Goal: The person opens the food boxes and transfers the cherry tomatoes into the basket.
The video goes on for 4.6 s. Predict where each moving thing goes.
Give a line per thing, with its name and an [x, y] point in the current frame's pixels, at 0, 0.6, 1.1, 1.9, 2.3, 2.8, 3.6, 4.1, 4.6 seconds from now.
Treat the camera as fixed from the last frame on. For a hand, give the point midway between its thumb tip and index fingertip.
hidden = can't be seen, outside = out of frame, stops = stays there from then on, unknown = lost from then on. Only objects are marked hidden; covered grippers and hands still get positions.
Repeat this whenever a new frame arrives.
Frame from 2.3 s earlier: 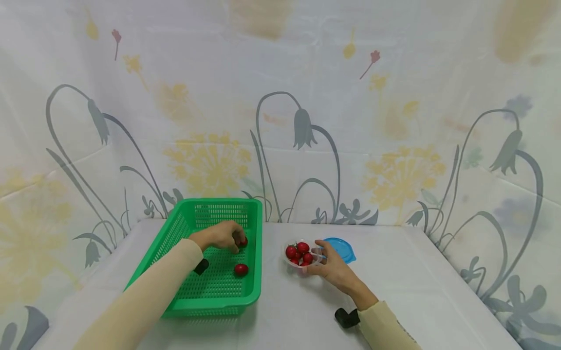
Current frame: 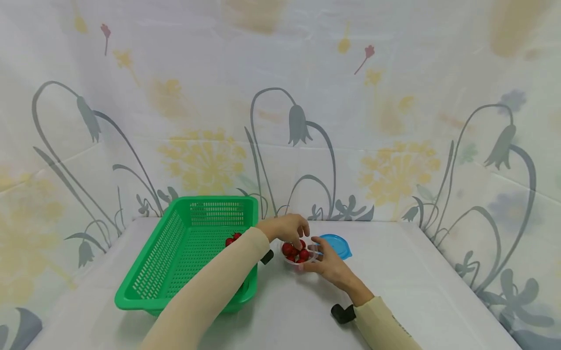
red cherry tomato: [301, 245] [302, 245] [304, 246] [306, 239] [294, 236] [259, 227] [236, 245] [235, 249] [233, 256]
left hand: [306, 242] [307, 247] [306, 248] [310, 242] [298, 239] [264, 229] [242, 246] stops

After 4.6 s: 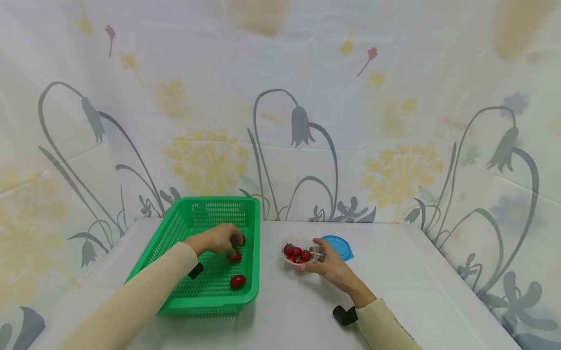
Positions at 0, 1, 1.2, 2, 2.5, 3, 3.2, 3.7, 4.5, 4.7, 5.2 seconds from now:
red cherry tomato: [289, 250] [289, 250] [289, 250] [289, 250] [289, 250] hidden hidden hidden [299, 256] stops
left hand: [242, 248] [272, 226] [282, 227] [304, 241] [305, 252] [302, 251] [302, 251] [302, 253] stops

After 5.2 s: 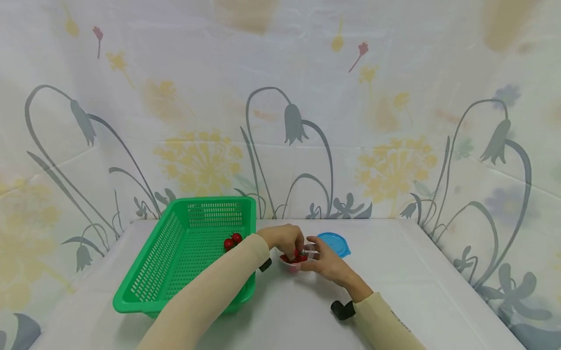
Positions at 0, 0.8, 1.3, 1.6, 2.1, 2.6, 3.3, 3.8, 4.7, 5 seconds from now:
red cherry tomato: [296, 254] [297, 237] [258, 227] [237, 235] [237, 254] [236, 258] [236, 259] [227, 268] stops
left hand: [299, 256] [301, 240] [265, 228] [245, 236] [243, 256] [242, 259] [243, 257] [246, 243] [290, 233] [301, 241]

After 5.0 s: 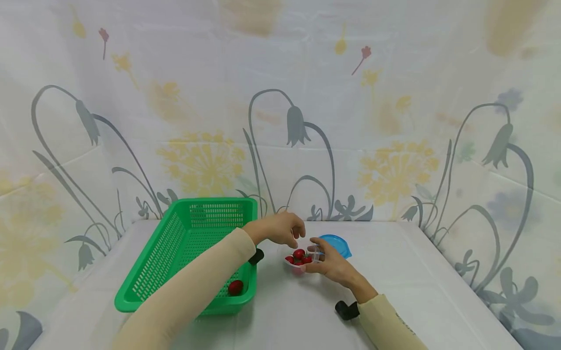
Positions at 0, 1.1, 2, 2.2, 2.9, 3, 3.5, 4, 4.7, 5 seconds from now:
red cherry tomato: [306, 259] hidden [308, 258] [305, 250] [292, 235] [288, 233] [257, 231] [232, 243] [223, 253] [212, 263]
left hand: [303, 243] [312, 263] [311, 261] [308, 251] [296, 236] [292, 234] [262, 232] [238, 244] [228, 253] [228, 252]

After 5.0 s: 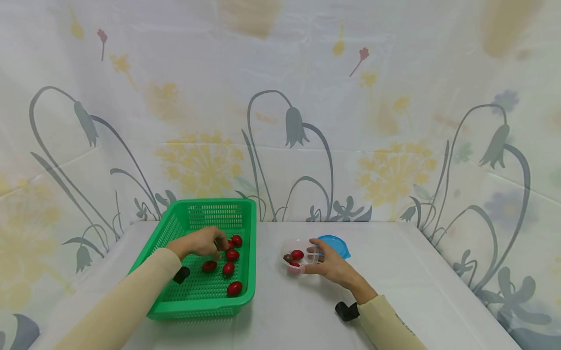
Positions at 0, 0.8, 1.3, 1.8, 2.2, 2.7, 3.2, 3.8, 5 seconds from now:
left hand: [227, 253] [247, 231] [277, 228] [303, 242] [304, 252] [306, 258] stops

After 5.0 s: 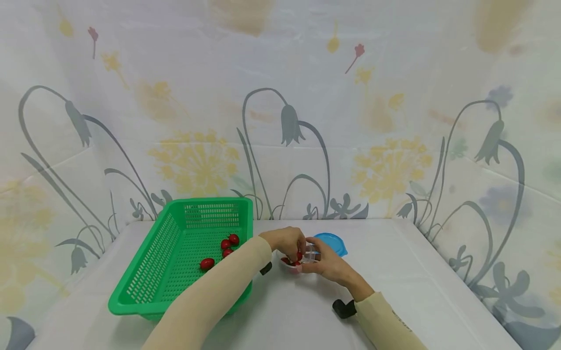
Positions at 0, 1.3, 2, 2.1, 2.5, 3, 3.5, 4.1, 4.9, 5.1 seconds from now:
red cherry tomato: [298, 256] [280, 239] [235, 238] [231, 240] [221, 248] [216, 255] [216, 256] [216, 256] hidden hidden
left hand: [302, 257] [285, 240] [241, 239] [238, 241] [227, 248] [223, 250] [224, 243] [254, 230] [293, 244] [298, 246]

